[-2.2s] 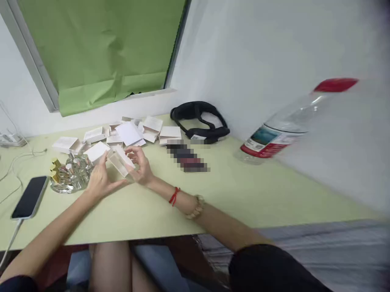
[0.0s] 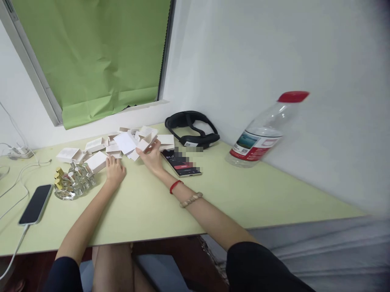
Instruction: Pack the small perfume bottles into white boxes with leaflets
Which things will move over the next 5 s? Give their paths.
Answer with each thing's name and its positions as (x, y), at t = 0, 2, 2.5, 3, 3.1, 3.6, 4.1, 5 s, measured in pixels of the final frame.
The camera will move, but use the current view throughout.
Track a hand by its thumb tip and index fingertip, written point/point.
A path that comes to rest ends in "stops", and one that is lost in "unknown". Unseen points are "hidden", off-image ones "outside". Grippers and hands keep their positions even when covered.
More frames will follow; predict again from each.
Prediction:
small white open carton: (145, 144) (148, 137) stops
white perfume box with printed text: (113, 149) (137, 158) (128, 158) (128, 158) (131, 159) (141, 169) (136, 163) (136, 166)
white folded cardboard insert: (126, 142) (126, 142) (136, 150) (152, 141) (156, 139) (146, 144) (141, 143) (137, 141)
left hand: (121, 166)/(120, 161) (141, 171)/(131, 153) (139, 168)/(121, 149) (138, 170)/(118, 151) (140, 172)/(121, 151) (138, 171)/(130, 154) (127, 164)/(122, 150) (138, 169)/(135, 164)
right hand: (136, 149)/(150, 139) (143, 146)/(142, 142) (132, 154)/(135, 147) (156, 135)/(164, 128) (160, 136)/(171, 125) (158, 142)/(166, 125) (147, 143)/(157, 125) (143, 144)/(142, 134)

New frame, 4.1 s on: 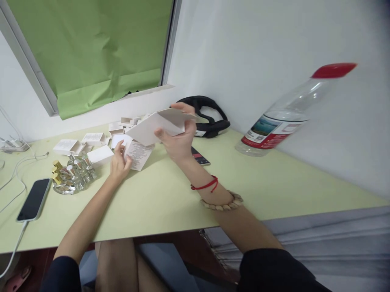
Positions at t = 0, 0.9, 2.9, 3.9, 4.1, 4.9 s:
white perfume box with printed text: (138, 154) (139, 157) (132, 157) (133, 153) stops
white folded cardboard insert: (158, 127) (152, 125) (149, 134) (147, 130) (144, 129) (127, 135)
left hand: (128, 155)/(122, 140) (140, 160)/(136, 155) (130, 153)/(127, 139) (139, 158)/(132, 144) (135, 156)/(128, 142) (121, 151)/(118, 139)
right hand: (154, 131)/(163, 109) (147, 133)/(145, 122) (139, 144)/(176, 108) (136, 143)/(151, 114) (135, 141)/(149, 115) (131, 147)/(128, 134)

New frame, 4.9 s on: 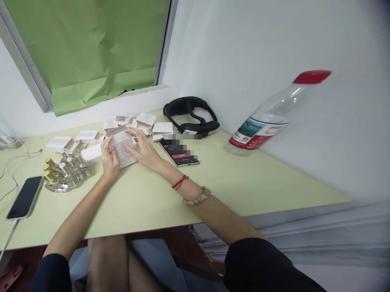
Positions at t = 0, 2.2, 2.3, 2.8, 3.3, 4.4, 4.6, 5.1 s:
white perfume box with printed text: (124, 150) (129, 155) (126, 159) (124, 154) (124, 154) (124, 150) stops
round glass perfume bottle: hidden hidden hidden hidden (90, 171) (97, 170) (101, 170) (103, 170)
left hand: (114, 149)/(112, 138) (130, 169)/(126, 168) (124, 171)/(123, 166) (85, 157)/(85, 152) (91, 161)/(86, 157) (99, 164)/(101, 159) stops
right hand: (124, 146)/(122, 132) (126, 144)/(119, 153) (122, 151)/(119, 154) (122, 158)/(121, 149) (122, 158)/(123, 148) (118, 159)/(119, 150) stops

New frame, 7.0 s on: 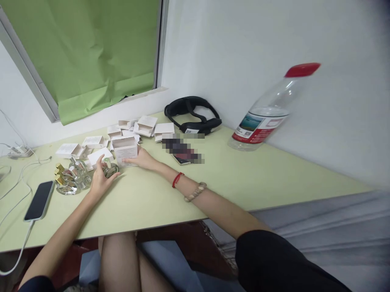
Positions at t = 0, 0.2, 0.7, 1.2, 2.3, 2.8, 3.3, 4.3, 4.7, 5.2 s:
white perfume box with printed text: (126, 151) (124, 150) (120, 161) (120, 162) (118, 158) (128, 172) (132, 175) (125, 171) stops
round glass perfume bottle: (110, 170) (111, 171) (115, 145) (116, 153) hidden hidden hidden hidden hidden hidden
left hand: (117, 173)/(106, 156) (118, 175)/(111, 168) (121, 146)/(109, 139) (119, 149)/(114, 154) (124, 158)/(116, 143) (126, 179)/(121, 171) (126, 179)/(123, 171) (123, 173)/(122, 167) (122, 171)/(122, 165) (119, 172)/(121, 165)
right hand: (122, 161)/(123, 147) (120, 161)/(120, 146) (116, 169)/(114, 154) (116, 171)/(113, 155) (122, 154)/(119, 150) (135, 149)/(134, 149) (145, 141)/(141, 142) (116, 183)/(121, 175) (118, 179)/(119, 173) (117, 177)/(118, 171)

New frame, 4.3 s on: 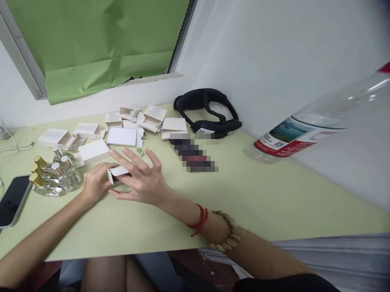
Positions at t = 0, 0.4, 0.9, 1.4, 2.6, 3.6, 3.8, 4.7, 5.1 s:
white perfume box with printed text: (121, 174) (121, 172) (120, 170) (120, 170) (119, 161) (114, 157) stops
left hand: (118, 176)/(118, 168) (117, 173)/(117, 164) (113, 172)/(117, 164) (115, 172)/(118, 164) (116, 169)/(110, 164) (115, 168)/(108, 161) (116, 169)/(109, 162) stops
right hand: (108, 188)/(115, 179) (111, 183)/(113, 176) (111, 180)/(113, 172) (110, 181)/(115, 174) (117, 167)/(117, 163) (124, 159)/(122, 159) (128, 155)/(120, 154) (125, 161)/(117, 157) (130, 161)/(115, 160)

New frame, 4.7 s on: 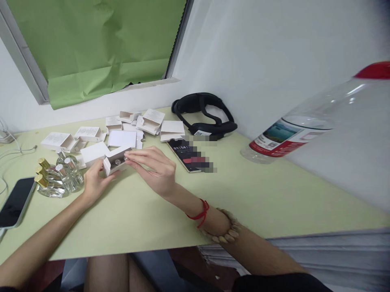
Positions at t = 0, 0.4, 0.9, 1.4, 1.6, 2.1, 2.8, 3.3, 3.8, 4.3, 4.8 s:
white perfume box with printed text: (117, 161) (117, 160) (120, 161) (123, 165) (123, 165) (124, 166) (122, 165) (122, 165) stops
right hand: (126, 162)/(118, 158) (131, 162)/(117, 161) (129, 164)/(117, 165) (132, 164)/(123, 168) (131, 169)/(121, 172) (131, 171)/(120, 175) (126, 183)/(119, 173) (128, 180)/(118, 174) (128, 180)/(121, 173) (122, 183)/(119, 173) (119, 184)/(120, 172)

